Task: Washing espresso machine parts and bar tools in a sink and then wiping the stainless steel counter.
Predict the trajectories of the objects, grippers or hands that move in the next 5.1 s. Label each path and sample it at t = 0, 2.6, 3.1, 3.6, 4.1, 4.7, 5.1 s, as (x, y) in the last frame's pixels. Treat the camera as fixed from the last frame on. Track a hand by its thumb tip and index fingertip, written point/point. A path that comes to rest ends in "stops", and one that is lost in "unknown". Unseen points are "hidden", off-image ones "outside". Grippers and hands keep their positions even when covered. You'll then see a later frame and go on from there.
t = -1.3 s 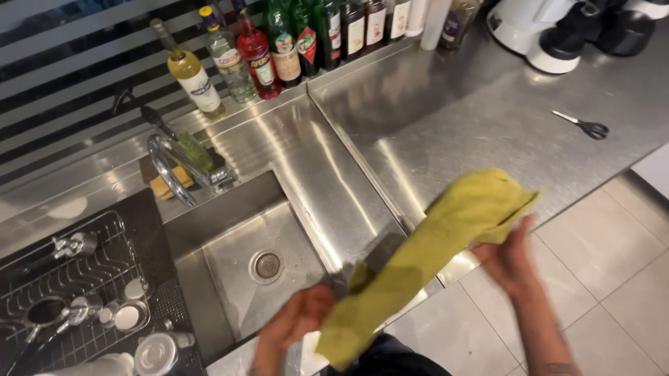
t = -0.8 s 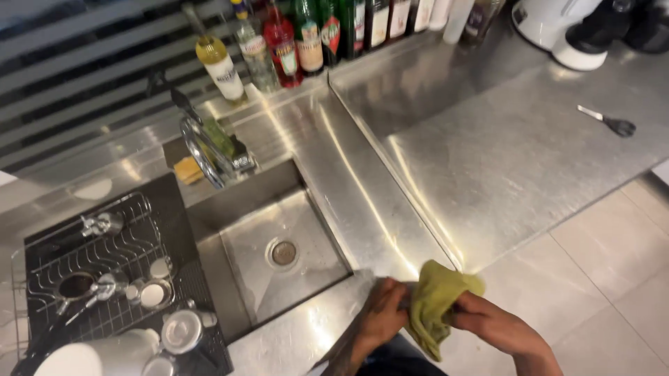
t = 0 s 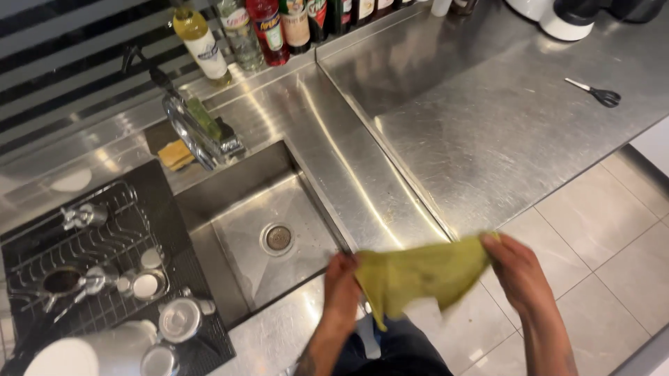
yellow-green cloth: (420, 276) hidden (339, 156) stops
white wine bottle: (202, 44) (202, 44) (196, 9) (256, 33) outside outside outside
clear gin bottle with yellow cap: (241, 31) (241, 31) (230, 4) (276, 23) outside outside outside
red Aperol bottle: (269, 29) (269, 29) (269, 29) (269, 29) (269, 29) outside (266, 5)
green bottle with black cap: (296, 23) (296, 23) (296, 23) (296, 23) (296, 23) outside outside
left hand: (361, 261)/(359, 261) (233, 42)/(204, 36) outside (245, 2)/outside outside outside outside

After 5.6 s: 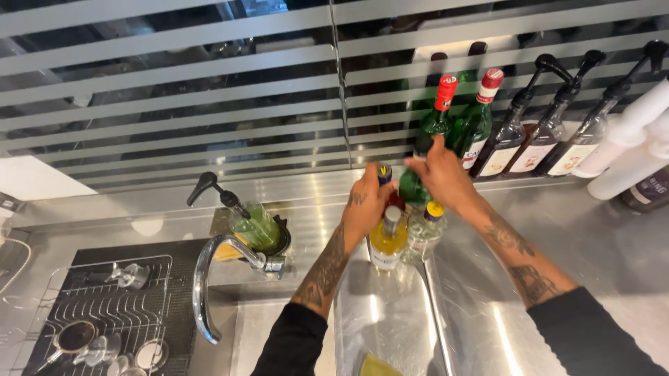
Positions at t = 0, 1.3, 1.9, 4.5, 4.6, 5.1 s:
yellow-green cloth: (378, 367) (378, 367) (378, 367) outside outside hidden
red Aperol bottle: (390, 196) (392, 240) stops
green bottle with black cap: (415, 180) (438, 226) stops
green Cynar bottle with bright red cap: (436, 120) (415, 141) (386, 187) (378, 193) stops
green Martini bottle with red and white cap: (474, 127) (457, 160) (423, 182) (407, 185) stops
reddish syrup bottle with black pump: (536, 146) (536, 146) (536, 146) (514, 346) (488, 353) (429, 315)
left hand: (393, 180)/(379, 165) (433, 104)/(415, 90) (402, 177)/(386, 163) outside outside unknown
right hand: (408, 158)/(434, 142) (450, 123)/(473, 121) (418, 171)/(429, 161) (527, 319)/(541, 303) (507, 340)/(519, 322) (514, 244)/(506, 235)

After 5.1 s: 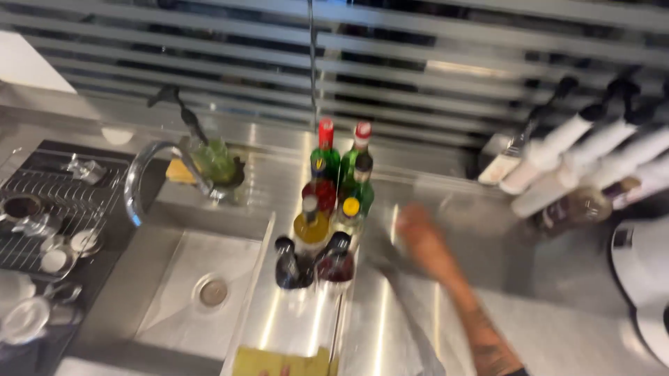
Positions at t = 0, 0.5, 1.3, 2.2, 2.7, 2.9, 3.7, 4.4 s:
yellow-green cloth: hidden hidden outside (375, 374) (372, 370) (369, 366) (358, 375) (366, 366)
brown syrup bottle with black pump: (503, 157) (489, 181) outside outside outside outside outside outside
right hand: (407, 222)/(405, 213) (502, 167)/(514, 158) outside/(390, 366) outside outside outside outside outside

